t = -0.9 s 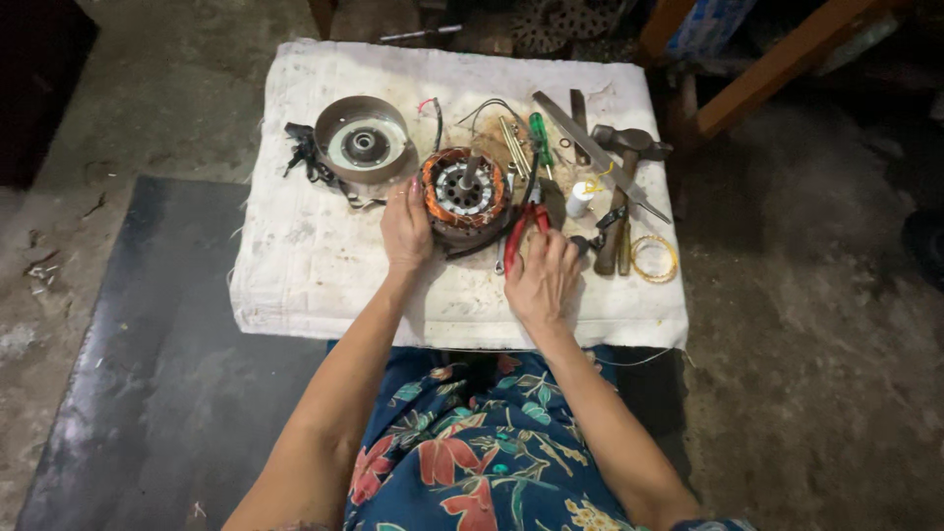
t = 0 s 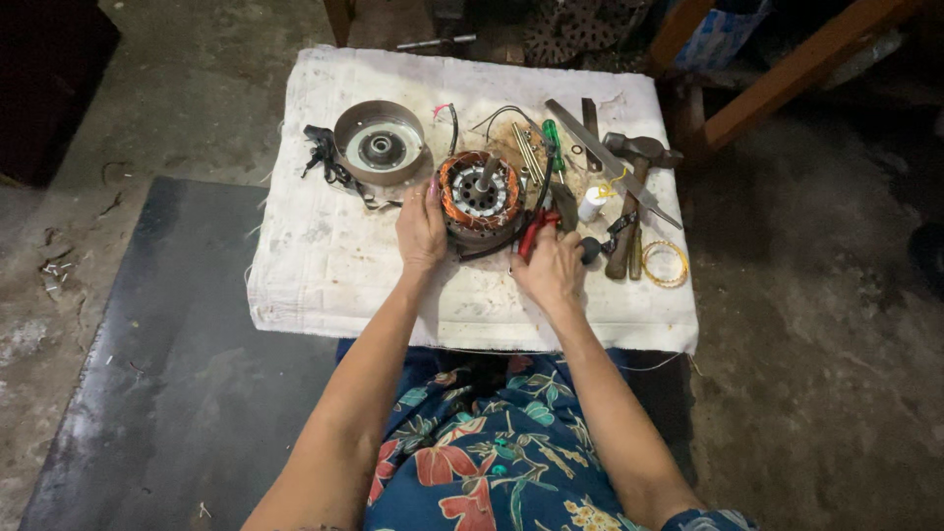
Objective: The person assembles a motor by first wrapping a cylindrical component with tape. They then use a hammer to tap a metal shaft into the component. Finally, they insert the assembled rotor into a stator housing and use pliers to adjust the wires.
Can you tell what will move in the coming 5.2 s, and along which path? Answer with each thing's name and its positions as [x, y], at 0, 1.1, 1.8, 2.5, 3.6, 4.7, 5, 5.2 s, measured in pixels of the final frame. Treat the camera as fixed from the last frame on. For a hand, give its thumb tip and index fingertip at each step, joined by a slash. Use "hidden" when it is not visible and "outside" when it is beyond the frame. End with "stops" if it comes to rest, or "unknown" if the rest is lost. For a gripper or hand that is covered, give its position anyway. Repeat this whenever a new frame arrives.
red-handled pliers: [541, 226] [539, 170] [532, 179] [533, 180] [533, 177] [572, 164] [590, 161] [650, 160]
right hand: [512, 259]/[548, 236] [540, 221]/[561, 153] [533, 225]/[549, 158] [538, 226]/[556, 164] [535, 223]/[556, 162] [571, 201]/[586, 158] [586, 185]/[611, 158] [633, 191]/[656, 172]

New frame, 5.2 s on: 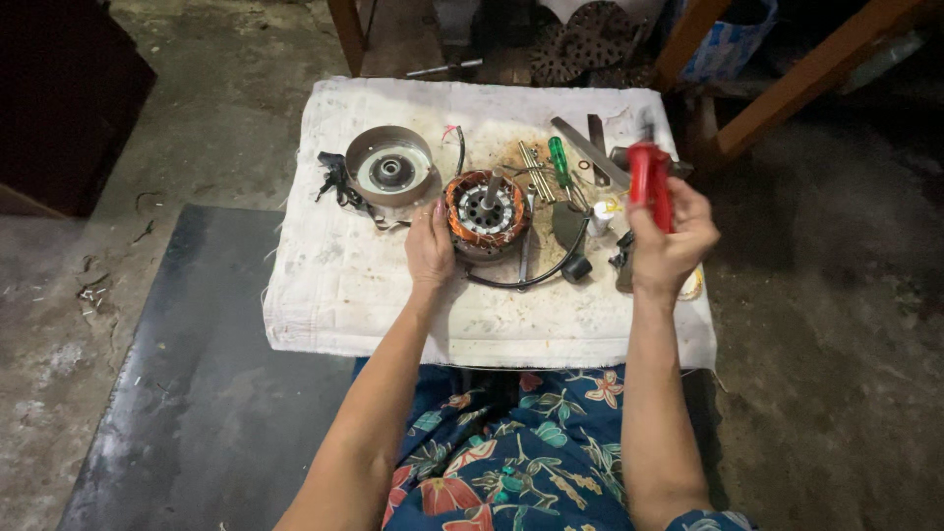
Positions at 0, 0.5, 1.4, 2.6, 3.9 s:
red-handled pliers: [649, 174] [647, 203] [619, 209] [621, 217] [621, 217]
left hand: [437, 209]/[440, 200] [437, 210]/[439, 201] [433, 208]/[439, 202] [429, 180]/[463, 175] [513, 268]/[428, 177]
right hand: [634, 205]/[657, 186] [623, 230]/[662, 204] [620, 220]/[646, 194] [547, 159]/[508, 162] [481, 198]/[478, 171]

